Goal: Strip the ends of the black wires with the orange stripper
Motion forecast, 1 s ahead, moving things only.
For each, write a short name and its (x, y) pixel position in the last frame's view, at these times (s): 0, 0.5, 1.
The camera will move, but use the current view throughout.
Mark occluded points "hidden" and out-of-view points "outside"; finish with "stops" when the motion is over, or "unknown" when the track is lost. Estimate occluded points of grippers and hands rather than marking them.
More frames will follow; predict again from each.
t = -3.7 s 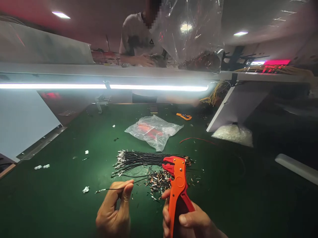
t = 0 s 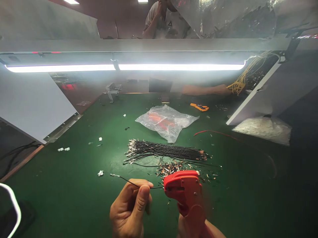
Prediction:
orange wire stripper: (195, 212) (191, 199) (187, 187)
black wire with metal terminal: (138, 186) (143, 186) (136, 205)

